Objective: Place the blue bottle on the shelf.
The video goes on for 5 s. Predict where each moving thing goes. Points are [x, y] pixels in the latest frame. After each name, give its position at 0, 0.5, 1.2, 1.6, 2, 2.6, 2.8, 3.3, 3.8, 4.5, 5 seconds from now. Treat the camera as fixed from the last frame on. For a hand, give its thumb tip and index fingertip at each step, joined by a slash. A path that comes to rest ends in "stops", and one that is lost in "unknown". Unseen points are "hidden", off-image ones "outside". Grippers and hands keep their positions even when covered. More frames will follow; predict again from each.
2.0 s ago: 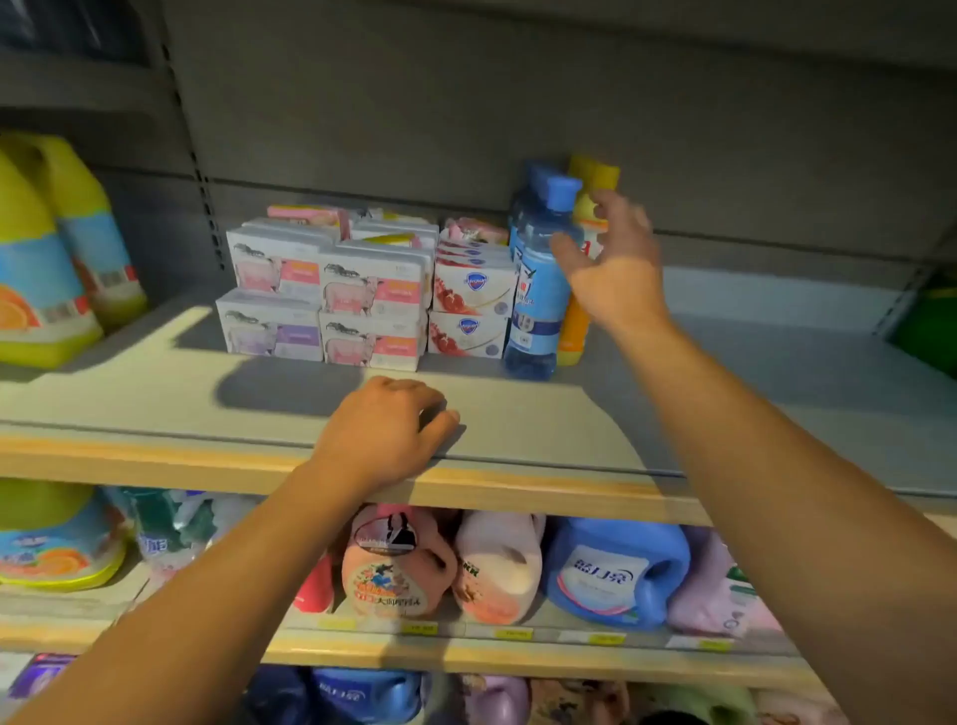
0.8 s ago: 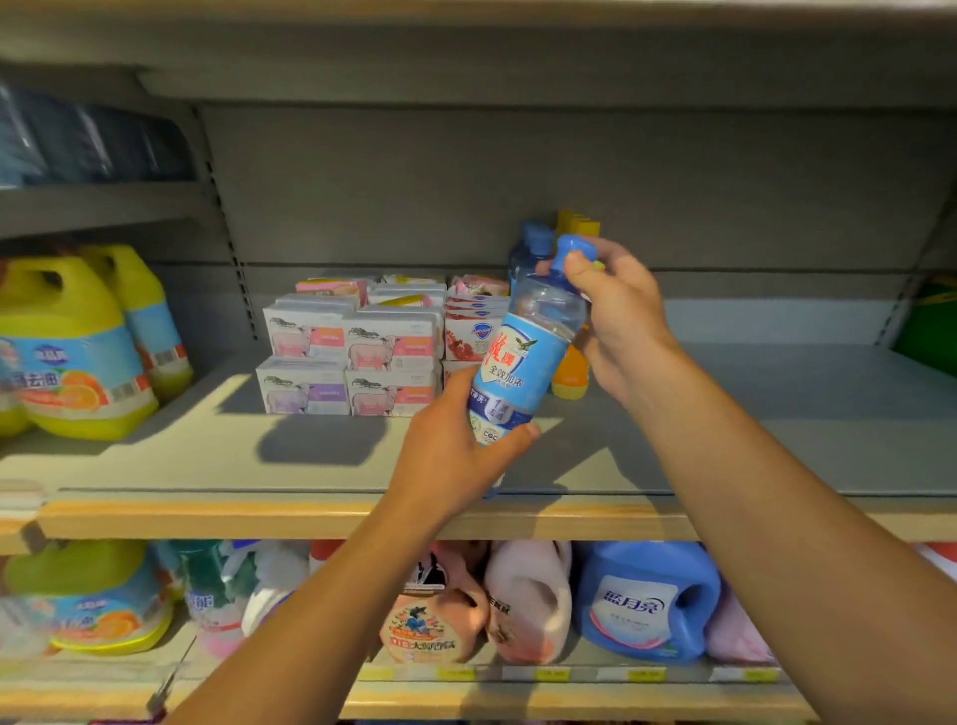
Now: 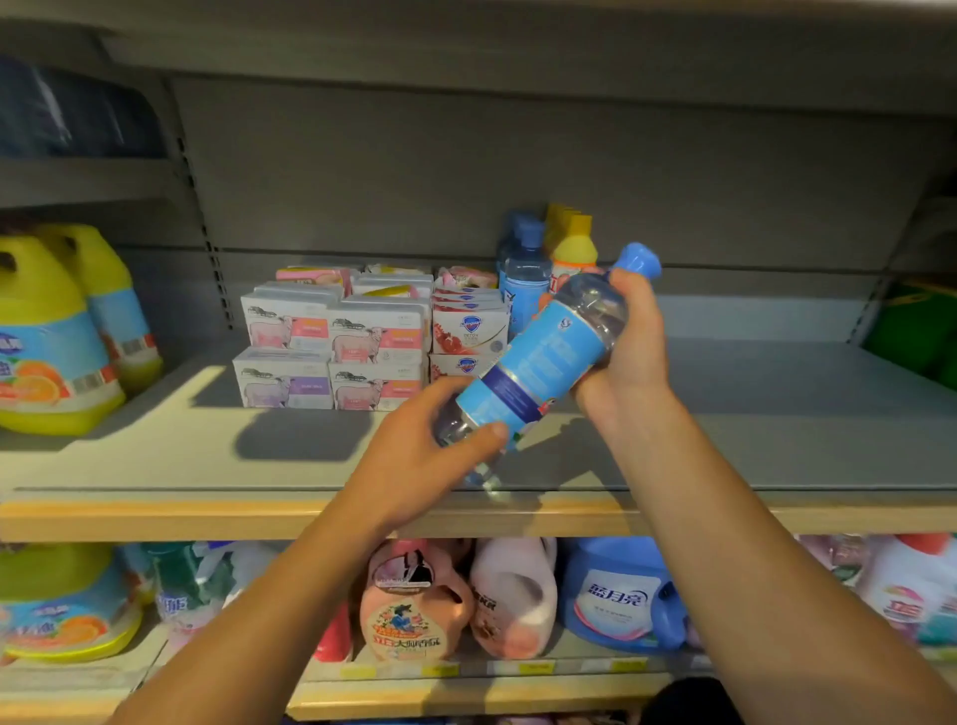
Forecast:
blue dish soap bottle: [541, 359] [592, 364] [640, 367] [680, 351] [687, 344] [660, 324] [635, 303] [609, 281] [617, 281] [619, 291] [619, 291]
left hand: [504, 424]/[497, 384] [558, 427]/[533, 357] [621, 391]/[625, 397] [686, 432]/[640, 394] [659, 427]/[644, 391] [596, 424]/[567, 414] [590, 419]/[563, 412] [579, 418]/[567, 394] [580, 416]/[566, 398] [557, 429]/[537, 424] [460, 388]/[461, 377]
right hand: [590, 271]/[576, 282] [625, 297]/[620, 320] [658, 311]/[650, 319] [697, 289]/[687, 274] [677, 320]/[677, 279] [640, 356]/[662, 324] [619, 332]/[638, 306] [593, 305]/[610, 290] [604, 306]/[617, 292] [575, 245]/[577, 219] [517, 247]/[526, 212]

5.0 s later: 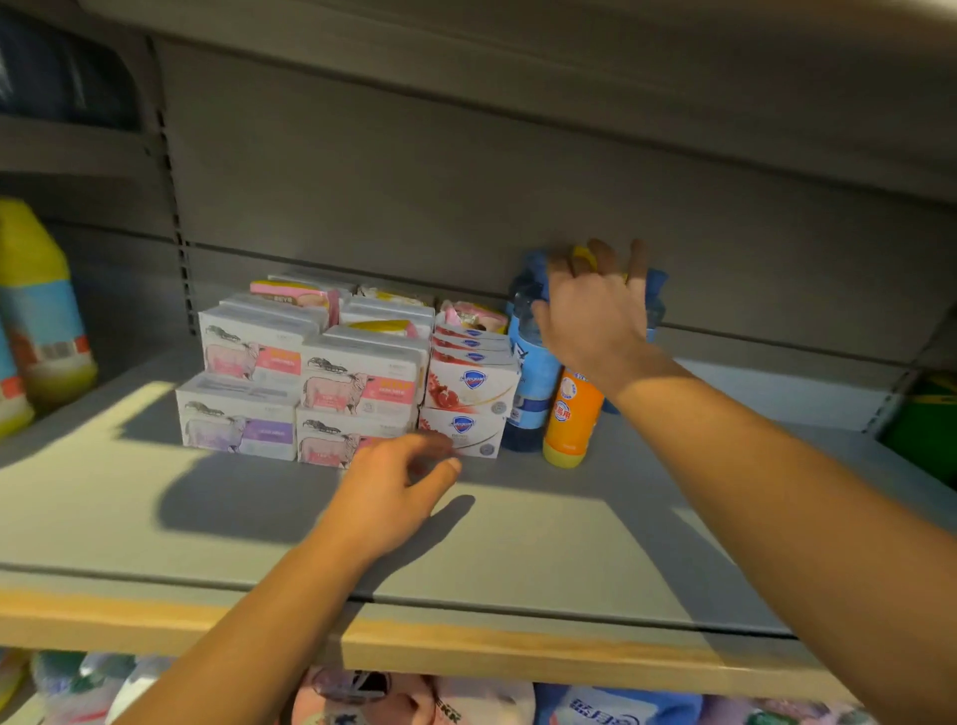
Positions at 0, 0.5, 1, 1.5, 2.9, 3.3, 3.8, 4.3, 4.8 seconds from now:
blue dish soap bottle: [532, 366] [539, 372] [552, 375] [582, 365] [593, 483] [581, 485] [585, 490] [647, 506] [739, 452]
white and red soap box: [471, 386] [493, 432] [462, 445] [452, 454] stops
left hand: [454, 460]/[456, 444] [485, 457]/[483, 452] [502, 458]/[501, 441] [534, 445]/[512, 388] [559, 500]/[549, 458] [538, 489]/[524, 460] [520, 459]/[531, 476] [602, 587]/[610, 501] [640, 548]/[638, 493]
right hand: [541, 297]/[556, 257] [547, 311]/[556, 276] [579, 316]/[581, 279] [629, 242]/[627, 207] [662, 460]/[641, 458] [645, 461]/[628, 461] [645, 462]/[634, 467] [693, 446]/[658, 465] [775, 406]/[779, 404]

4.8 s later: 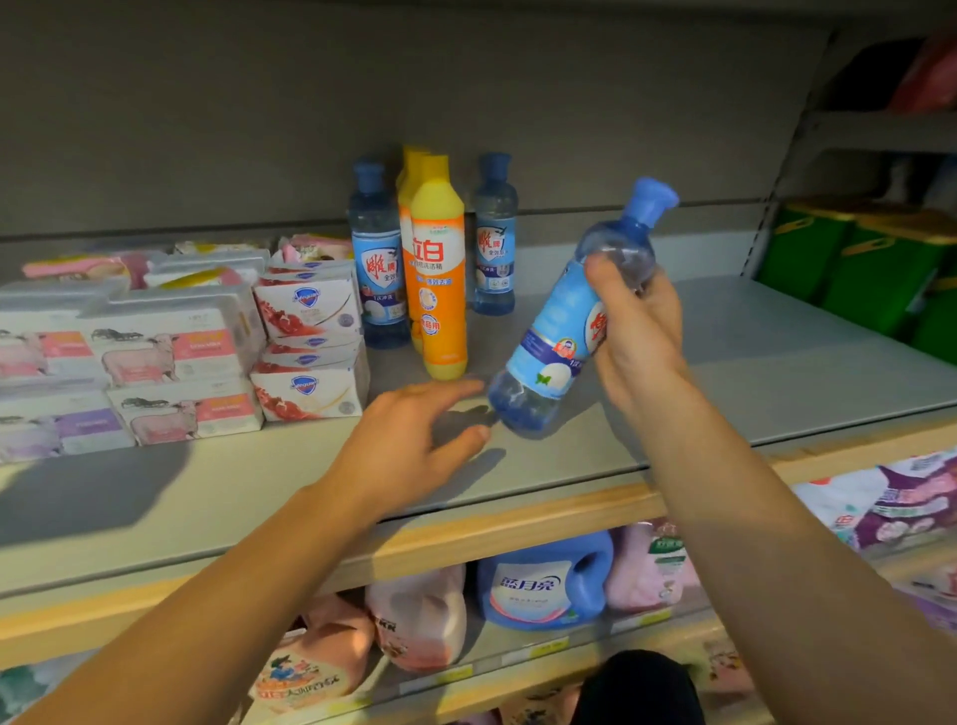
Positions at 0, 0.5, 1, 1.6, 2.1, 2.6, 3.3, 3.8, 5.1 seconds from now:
blue dish soap bottle: [576, 314] [564, 292] [539, 273] [506, 249] [507, 247] [498, 249] stops
blue dish soap bottle: [378, 260] [378, 260] [378, 260] [378, 260] [378, 260] [378, 260] [379, 257] [381, 260] [333, 194]
left hand: [487, 428]/[485, 379] [501, 419]/[483, 393] [503, 416]/[483, 398] [499, 412]/[487, 390] [497, 413]/[482, 393] [407, 394]/[411, 369] [217, 312]/[209, 303] [220, 312]/[209, 303] [281, 296]/[206, 188]
right hand: [585, 257]/[599, 256] [543, 312]/[566, 261] [539, 344]/[545, 312] [505, 311]/[519, 286] [508, 312]/[531, 294] [438, 291]/[437, 264] [347, 180]/[363, 159] [350, 197]/[350, 160] [390, 93]/[396, 34]

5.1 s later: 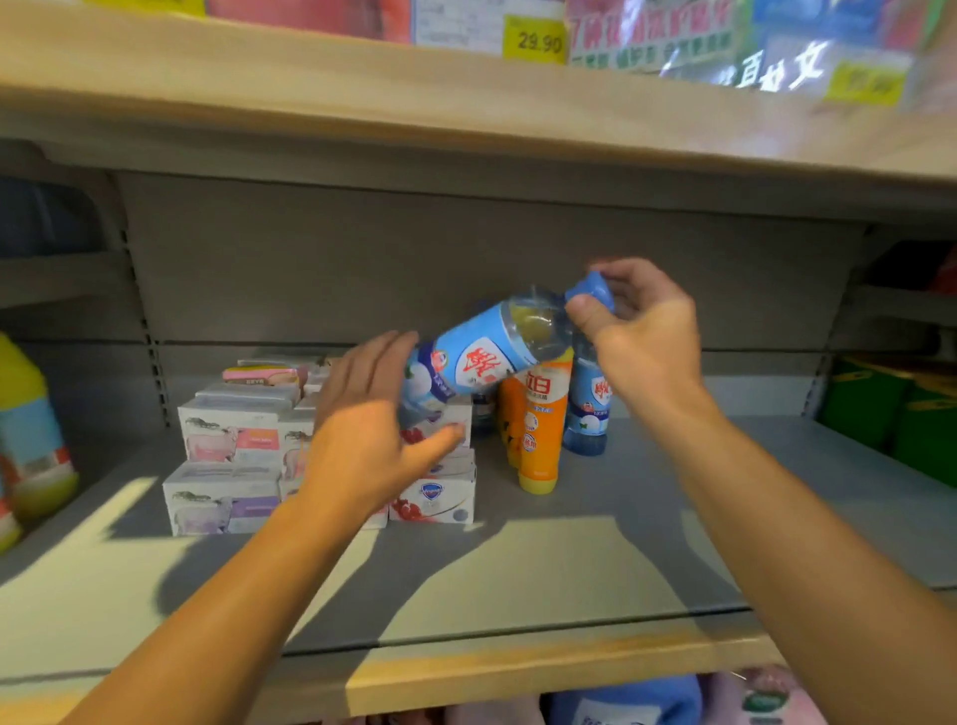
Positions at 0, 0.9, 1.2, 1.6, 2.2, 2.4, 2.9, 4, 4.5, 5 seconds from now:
blue dish soap bottle: [493, 347] [591, 498] [581, 503] [576, 504] [572, 520] [563, 511] [586, 475] [595, 443] [667, 445] [648, 426]
left hand: [456, 424]/[414, 342] [578, 525]/[557, 505] [545, 544]/[529, 490] [518, 491]/[534, 521] [555, 530]/[543, 530] [533, 503]/[534, 537] [552, 542]/[557, 504] [543, 502]/[565, 510] [574, 539]/[567, 531] [576, 557]/[558, 526]
right hand: [568, 296]/[585, 268] [634, 466]/[613, 456] [623, 472]/[617, 474] [621, 486]/[612, 471] [617, 458]/[611, 485] [600, 465]/[595, 486] [621, 438]/[618, 434] [619, 402]/[626, 369] [675, 417]/[682, 371] [629, 480]/[649, 444]

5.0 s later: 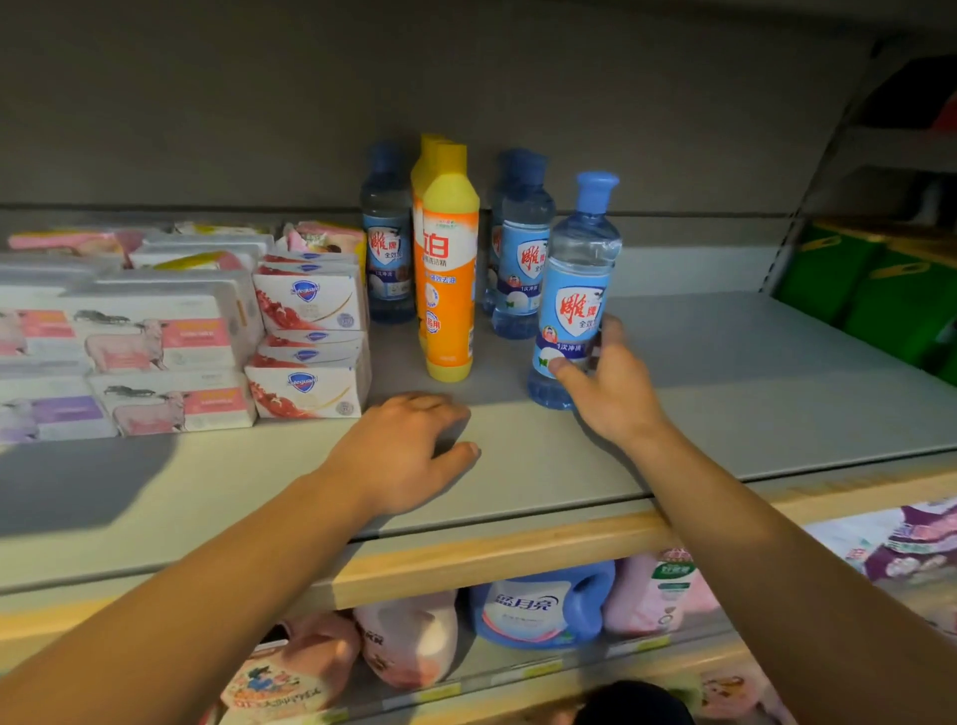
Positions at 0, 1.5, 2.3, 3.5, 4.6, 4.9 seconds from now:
blue dish soap bottle: [576, 296] [539, 273] [538, 274] [526, 268] stops
blue dish soap bottle: [387, 239] [387, 239] [375, 184] [321, 282] [310, 341] [306, 341]
left hand: [475, 447]/[465, 415] [386, 204]/[363, 185] [369, 152]/[343, 134] [279, 183]/[274, 159] [245, 267]/[313, 271] [232, 251]/[323, 263]
right hand: [550, 361]/[578, 319] [524, 317]/[544, 296] [522, 319]/[539, 298] [345, 390]/[362, 326] [357, 460]/[374, 347] [351, 470]/[340, 399]

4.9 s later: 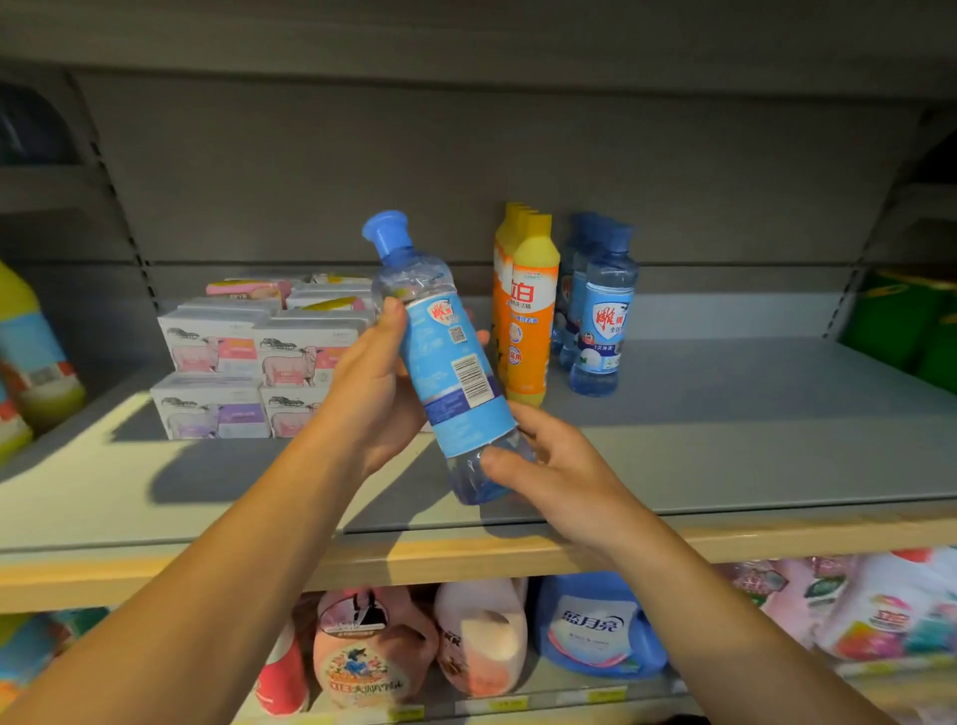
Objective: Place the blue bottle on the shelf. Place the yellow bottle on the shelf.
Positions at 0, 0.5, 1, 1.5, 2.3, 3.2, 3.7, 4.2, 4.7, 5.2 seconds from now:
blue dish soap bottle: [446, 362] [513, 362] [618, 367] [641, 358] [623, 328] [622, 306] stops
yellow and orange detergent bottle: [531, 311] [531, 311] [531, 311] [531, 311] [531, 311] [531, 311] [534, 315] [535, 371] [530, 357] [515, 377]
left hand: [402, 299]/[449, 307] [490, 328]/[491, 318] [645, 349]/[618, 324] [545, 483]/[524, 459] [539, 480]/[513, 471] [504, 441]/[510, 431] [490, 415]/[482, 396] [510, 433]/[513, 413] [522, 438]/[497, 393] [490, 405]/[539, 427]
right hand: [476, 457]/[462, 407] [540, 455]/[575, 374] [588, 435]/[615, 391] [608, 431]/[643, 383] [618, 394]/[633, 352] [525, 316]/[555, 284] [521, 298]/[549, 273] [564, 322]/[553, 319] [532, 305]/[561, 300] [546, 301]/[544, 287]

